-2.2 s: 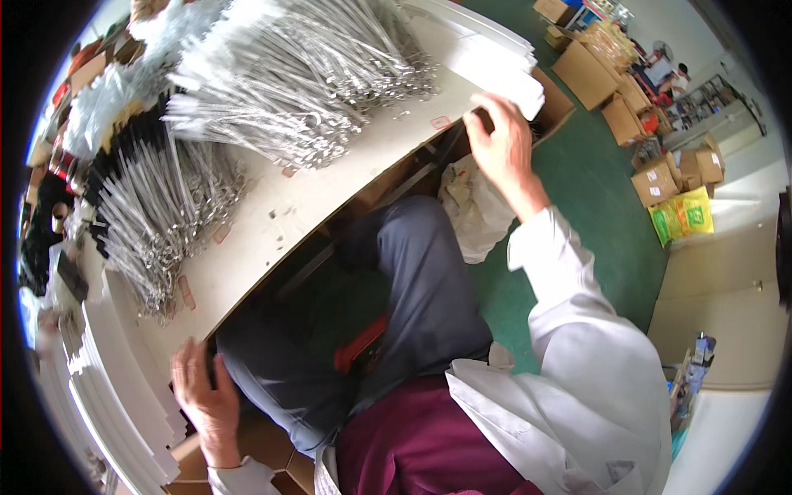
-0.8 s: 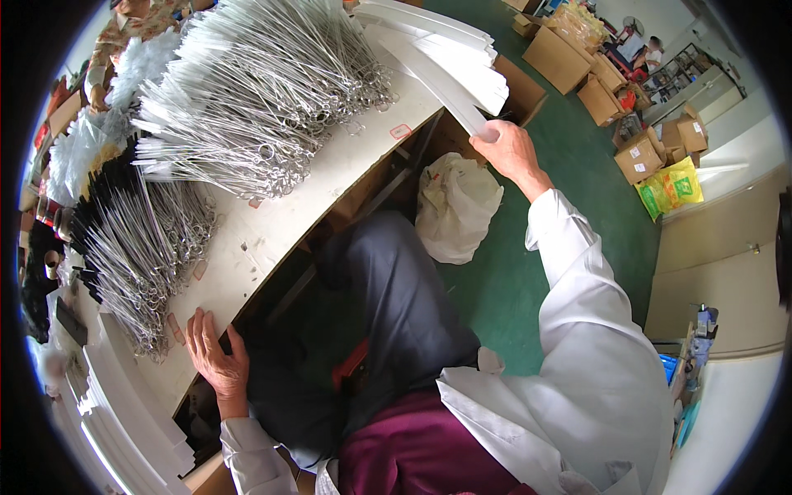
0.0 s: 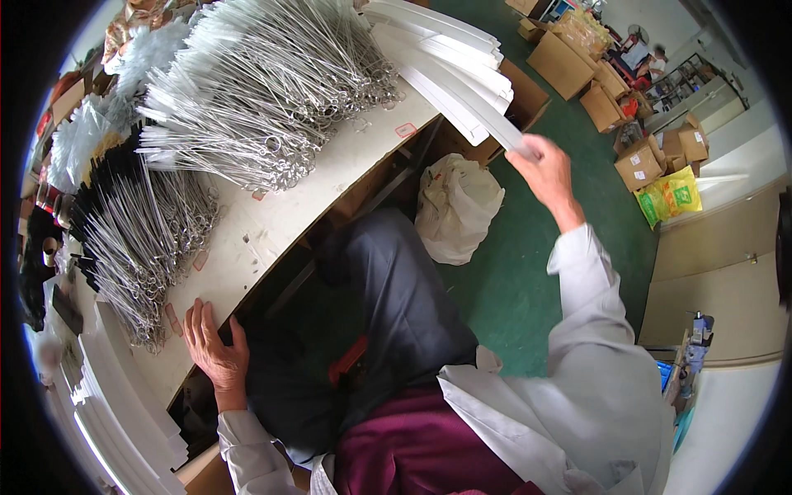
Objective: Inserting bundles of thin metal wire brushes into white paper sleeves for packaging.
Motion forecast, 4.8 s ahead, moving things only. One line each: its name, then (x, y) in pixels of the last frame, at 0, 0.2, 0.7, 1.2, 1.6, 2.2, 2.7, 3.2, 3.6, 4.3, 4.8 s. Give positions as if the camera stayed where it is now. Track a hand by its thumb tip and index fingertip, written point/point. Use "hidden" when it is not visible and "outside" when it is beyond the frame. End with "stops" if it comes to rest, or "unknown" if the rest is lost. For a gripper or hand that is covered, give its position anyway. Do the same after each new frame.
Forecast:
long white paper sleeve: (476, 109) (509, 137) (244, 301) (230, 332) (233, 352) (240, 371) (246, 366) (247, 365) (248, 365) (218, 314) (212, 293)
left hand: (225, 320)/(206, 302) (224, 322)/(208, 307) (293, 325)/(260, 274) (267, 322)/(236, 285) (272, 333)/(244, 303) (283, 345)/(257, 310) (287, 340)/(262, 307) (291, 348)/(261, 314) (293, 350)/(264, 317) (238, 329)/(202, 295) (230, 297)/(199, 275)
right hand: (510, 153)/(522, 140) (527, 189)/(525, 182) (352, 291)/(331, 254) (312, 288)/(288, 251) (298, 307)/(296, 273) (287, 307)/(293, 308) (302, 333)/(270, 295) (304, 340)/(265, 305) (314, 333)/(277, 301) (269, 287)/(233, 258) (258, 271)/(229, 244)

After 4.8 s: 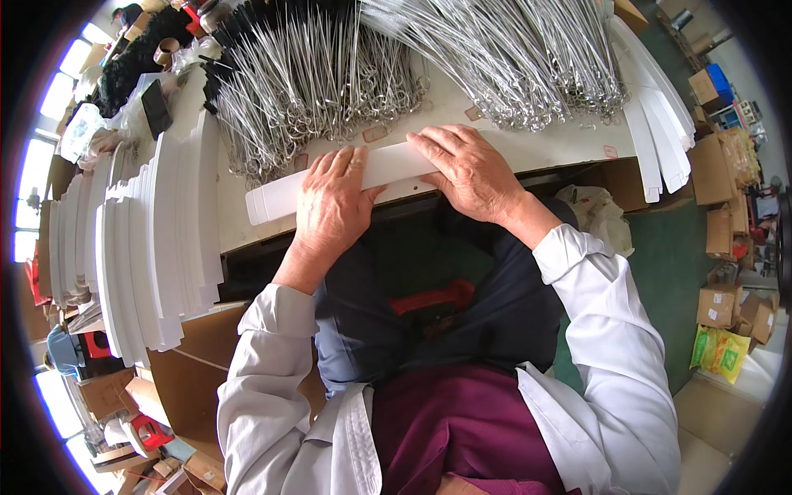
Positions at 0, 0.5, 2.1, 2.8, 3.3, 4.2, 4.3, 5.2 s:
long white paper sleeve: (369, 171) (375, 183) (392, 276) (401, 280) (404, 282) (396, 283) stops
left hand: (380, 185)/(360, 146) (398, 202)/(375, 152) (404, 296)/(384, 252) (421, 292)/(407, 240) (430, 296)/(412, 253) (420, 290)/(394, 243) (414, 287)/(387, 243) (417, 288)/(393, 259)
right hand: (424, 180)/(413, 138) (408, 206)/(400, 152) (429, 257)/(424, 243) (421, 273)/(419, 278) (417, 280)/(418, 254) (412, 282)/(413, 256) (408, 284)/(412, 257) (418, 263)/(410, 279)

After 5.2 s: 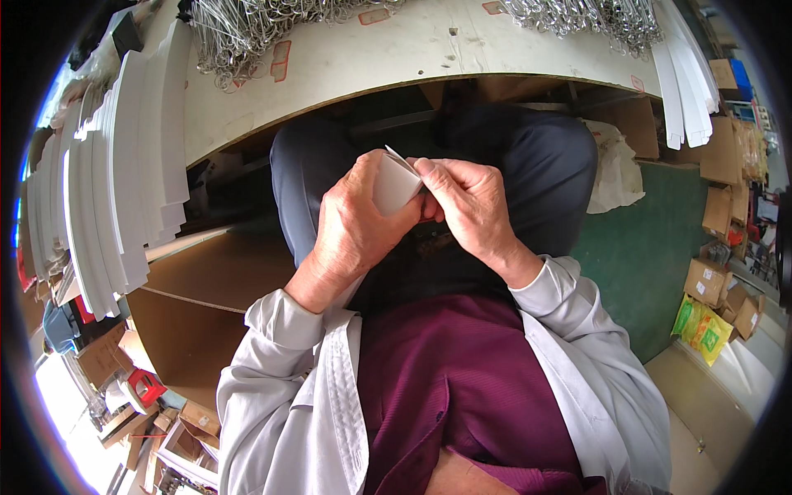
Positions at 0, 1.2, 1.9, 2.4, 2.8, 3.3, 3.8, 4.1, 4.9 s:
long white paper sleeve: (391, 193) (399, 200) (401, 202) (403, 204) (401, 203) (400, 203) (403, 206) (403, 204) (416, 215)
left hand: (416, 195)/(389, 159) (419, 210)/(401, 161) (413, 208)/(399, 163) (417, 214)/(401, 165) (419, 213)/(400, 162) (415, 214)/(398, 163) (414, 213)/(401, 167) (414, 211)/(399, 164) (420, 220)/(412, 176)
right hand: (421, 161)/(410, 183) (411, 178)/(413, 178) (418, 177)/(412, 181) (418, 180)/(413, 183) (418, 175)/(414, 175) (419, 180)/(414, 181) (419, 184)/(411, 182) (419, 186)/(414, 172) (428, 185)/(427, 191)

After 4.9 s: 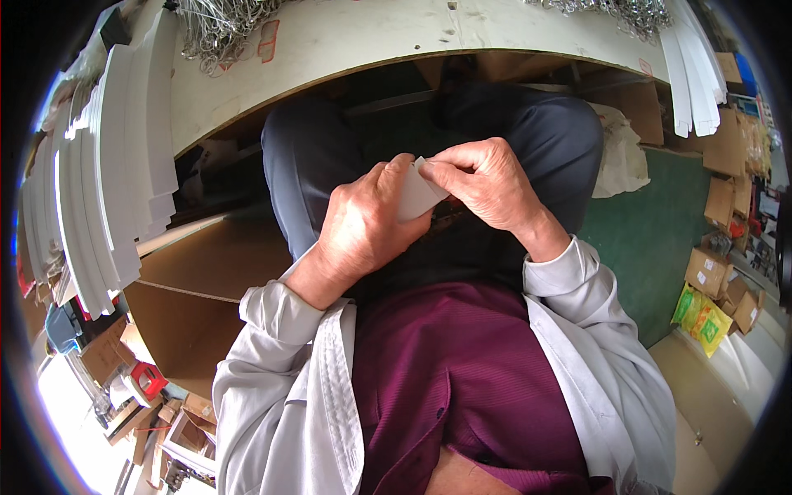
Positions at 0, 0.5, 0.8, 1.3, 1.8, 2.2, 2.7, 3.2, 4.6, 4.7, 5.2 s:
long white paper sleeve: (413, 198) (408, 200) (403, 189) (400, 190) (401, 191) (399, 190) (392, 186) (387, 193) (202, 246) (191, 248) (176, 157)
left hand: (417, 204)/(409, 157) (412, 207)/(404, 158) (411, 201)/(400, 147) (404, 201)/(396, 144) (419, 200)/(402, 144) (418, 198)/(400, 145) (410, 192)/(391, 140) (403, 195)/(388, 142) (211, 211)/(206, 193) (190, 192)/(191, 180) (178, 111)/(172, 122)
right hand: (426, 166)/(424, 173) (416, 168)/(421, 173) (407, 184)/(407, 155) (397, 201)/(400, 153) (418, 189)/(413, 152) (419, 186)/(410, 152) (406, 179)/(395, 147) (394, 193)/(388, 155) (402, 160)/(393, 157) (406, 161)/(396, 158) (416, 163)/(407, 162)

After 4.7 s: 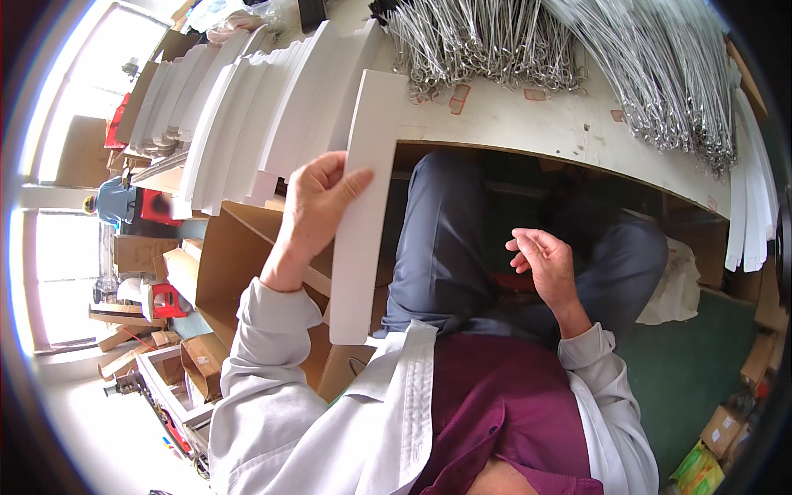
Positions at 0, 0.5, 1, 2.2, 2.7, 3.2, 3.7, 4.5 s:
long white paper sleeve: (363, 207) (362, 141) (370, 120) (387, 94) stops
bundle of black-bristled wire brushes: hidden hidden hidden (468, 8) (520, 40) (681, 106) (680, 115) (684, 119)
left hand: (370, 171)/(368, 165) (367, 110)/(355, 114) (378, 87)/(359, 82) (482, 45)/(475, 46) (506, 154)/(509, 144) (593, 140)/(598, 131) (644, 98)/(647, 89) (662, 87)/(663, 85)
right hand: (520, 235)/(512, 231) (524, 240)/(516, 238) (522, 241)/(516, 241) (529, 87)/(494, 111) (510, 52)/(490, 54) (676, 133)/(662, 139) (676, 149)/(663, 158) (683, 154)/(667, 151)

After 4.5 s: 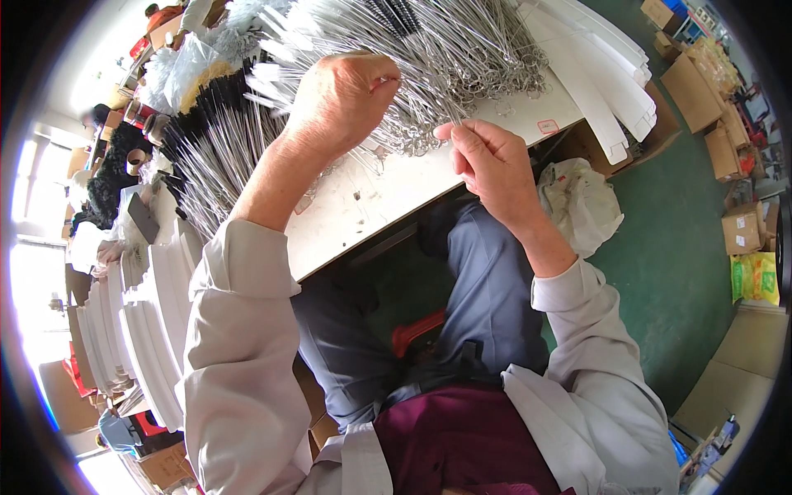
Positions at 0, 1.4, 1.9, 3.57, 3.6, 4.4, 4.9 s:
bundle of black-bristled wire brushes: (432, 93) (397, 112) (376, 131) (419, 74) (420, 70) (431, 58) (428, 63)
bundle of white-bristled wire brushes: (340, 59) (329, 120) (324, 132) (259, 167) (257, 168) (225, 164) (174, 192)
small bunch of white-bristled wire brushes: hidden (310, 138) (305, 141) (300, 146) (300, 146) (303, 166) (296, 197)
left hand: (391, 84)/(393, 78) (383, 182)/(380, 184) (375, 196)/(377, 189) (237, 230)/(242, 230) (233, 231)/(239, 230) (147, 241)/(154, 230) (77, 253)/(82, 231)
right hand: (455, 131)/(439, 142) (398, 149)/(398, 163) (390, 173)/(410, 172) (408, 105)/(405, 105) (409, 101)/(406, 100) (424, 76)/(424, 79) (420, 82)/(421, 95)

